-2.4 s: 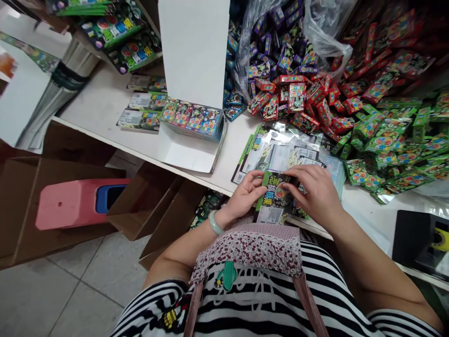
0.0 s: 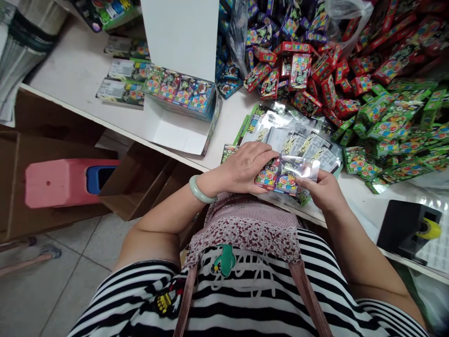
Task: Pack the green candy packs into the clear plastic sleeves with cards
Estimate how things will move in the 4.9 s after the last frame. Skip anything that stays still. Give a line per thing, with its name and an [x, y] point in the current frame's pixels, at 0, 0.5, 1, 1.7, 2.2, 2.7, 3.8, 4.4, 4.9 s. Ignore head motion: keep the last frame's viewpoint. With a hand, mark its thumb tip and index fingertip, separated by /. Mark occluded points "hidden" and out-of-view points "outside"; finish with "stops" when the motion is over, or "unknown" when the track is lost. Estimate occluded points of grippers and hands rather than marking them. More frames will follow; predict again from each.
clear plastic sleeve with printed card: [270, 171] [265, 171] [264, 176] [273, 174] [267, 175] [264, 175] [270, 146] [274, 120] [352, 59]
green candy pack: hidden hidden hidden [261, 169] [255, 170] [253, 170] [266, 139] [276, 121] [356, 96]
red candy pack: [268, 174] [259, 173] [265, 181] [283, 175] [279, 176] [278, 176] [267, 157] [269, 136] [285, 121]
purple candy pack: [289, 178] [296, 177] [285, 182] [297, 181] [291, 184] [289, 183] [312, 170] [295, 147] [302, 143]
left hand: [271, 193]/[281, 157] [263, 193]/[274, 154] [269, 200]/[281, 163] [226, 146]/[228, 125] [229, 146]/[237, 138] [225, 145]/[233, 136] [231, 150]/[244, 84] [261, 149]/[276, 5] unknown
right hand: [292, 179]/[298, 181] [303, 180]/[305, 186] [290, 186]/[284, 178] [301, 184]/[298, 176] [298, 187]/[294, 179] [296, 186]/[294, 179] [299, 171]/[288, 167] [301, 158]/[296, 154] [310, 155]/[306, 150]

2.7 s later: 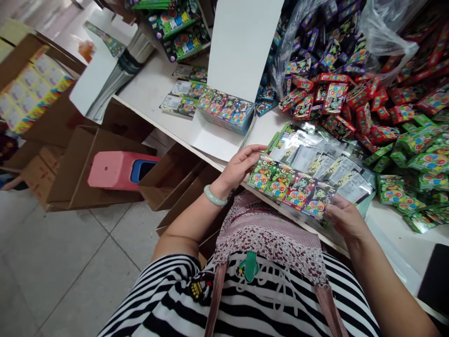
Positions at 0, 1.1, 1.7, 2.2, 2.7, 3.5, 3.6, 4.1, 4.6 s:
clear plastic sleeve with printed card: [291, 189] [303, 163] [310, 140] [403, 102] [338, 61] [289, 86] [284, 107] [295, 145] [314, 157]
green candy pack: [281, 183] [305, 157] [317, 141] outside [421, 87] [356, 102] [334, 131] [337, 150] [346, 157]
red candy pack: [300, 192] [295, 172] [300, 152] [329, 141] [314, 126] stops
purple candy pack: [319, 200] [347, 191] [326, 166] [334, 163] stops
left hand: [260, 157]/[267, 149] [273, 163]/[287, 108] [306, 166]/[332, 56] [357, 120]/outside [301, 91]/outside [249, 45]/[242, 25] [240, 51]/[244, 58] [260, 116]/[249, 106] [296, 176]/[313, 135]
right hand: [322, 205]/[319, 198] [329, 191]/[315, 185] [329, 178]/[324, 173] [340, 176]/[336, 171] [340, 177]/[336, 170] [331, 172]/[350, 151] [332, 168]/[367, 138] [333, 160]/[327, 160] [345, 162]/[336, 171]

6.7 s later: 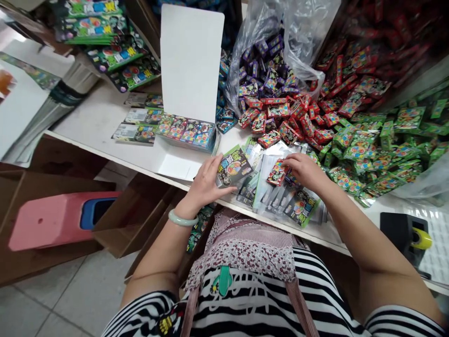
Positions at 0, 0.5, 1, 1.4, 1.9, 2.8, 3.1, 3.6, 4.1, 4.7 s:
clear plastic sleeve with printed card: [233, 168] [238, 177] [253, 182] [249, 178] [247, 174] [245, 172] [230, 175] [211, 177] [231, 176] [243, 176]
purple candy pack: hidden hidden hidden hidden [304, 167] [263, 169] hidden hidden hidden hidden
red candy pack: [278, 172] [291, 165] [273, 182] hidden hidden hidden hidden hidden hidden hidden
blue candy pack: [226, 125] [226, 125] [226, 125] [226, 125] [226, 125] [226, 125] [226, 125] [221, 125] [277, 170] [296, 156]
left hand: [236, 190]/[224, 154] [239, 196]/[233, 158] [249, 202]/[250, 165] [245, 196]/[244, 162] [248, 192]/[242, 157] [246, 191]/[239, 157] [235, 196]/[219, 158] [219, 197]/[201, 162] [235, 195]/[223, 159] [244, 194]/[238, 157]
right hand: [293, 168]/[281, 167] [282, 177]/[286, 147] [268, 195]/[268, 164] [285, 179]/[279, 170] [302, 168]/[304, 161] [264, 171]/[257, 159] [238, 132]/[236, 132] [224, 130]/[222, 132] [286, 173]/[270, 167] [309, 148]/[287, 150]

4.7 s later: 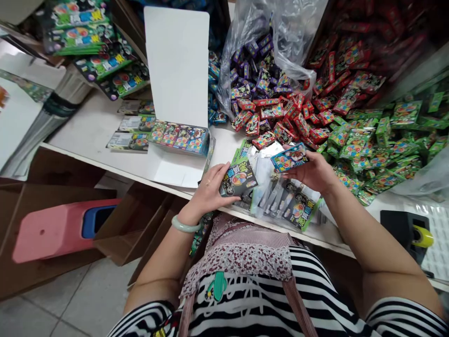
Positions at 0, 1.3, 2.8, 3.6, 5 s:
clear plastic sleeve with printed card: [237, 181] [251, 182] [274, 206] [263, 212] [260, 209]
blue candy pack: [290, 158] [268, 173] [276, 184] [264, 191] hidden
left hand: [239, 199]/[231, 162] [251, 200]/[244, 167] [264, 181]/[261, 178] [258, 189]/[255, 193] [269, 189]/[269, 187]
right hand: [302, 150]/[281, 152] [268, 182]/[265, 169] [288, 185]/[287, 176] [276, 198]/[276, 195] [245, 185]/[254, 188]

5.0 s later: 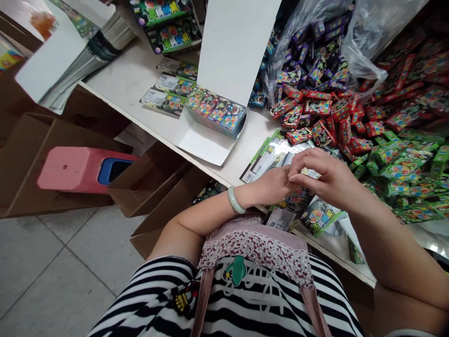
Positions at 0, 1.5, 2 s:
clear plastic sleeve with printed card: [289, 203] [292, 201] [218, 103]
left hand: [300, 186]/[299, 184] [296, 201]/[290, 190] [213, 109]/[222, 101]
right hand: [288, 175]/[294, 180] [295, 180]/[297, 179] [292, 166]/[293, 167]

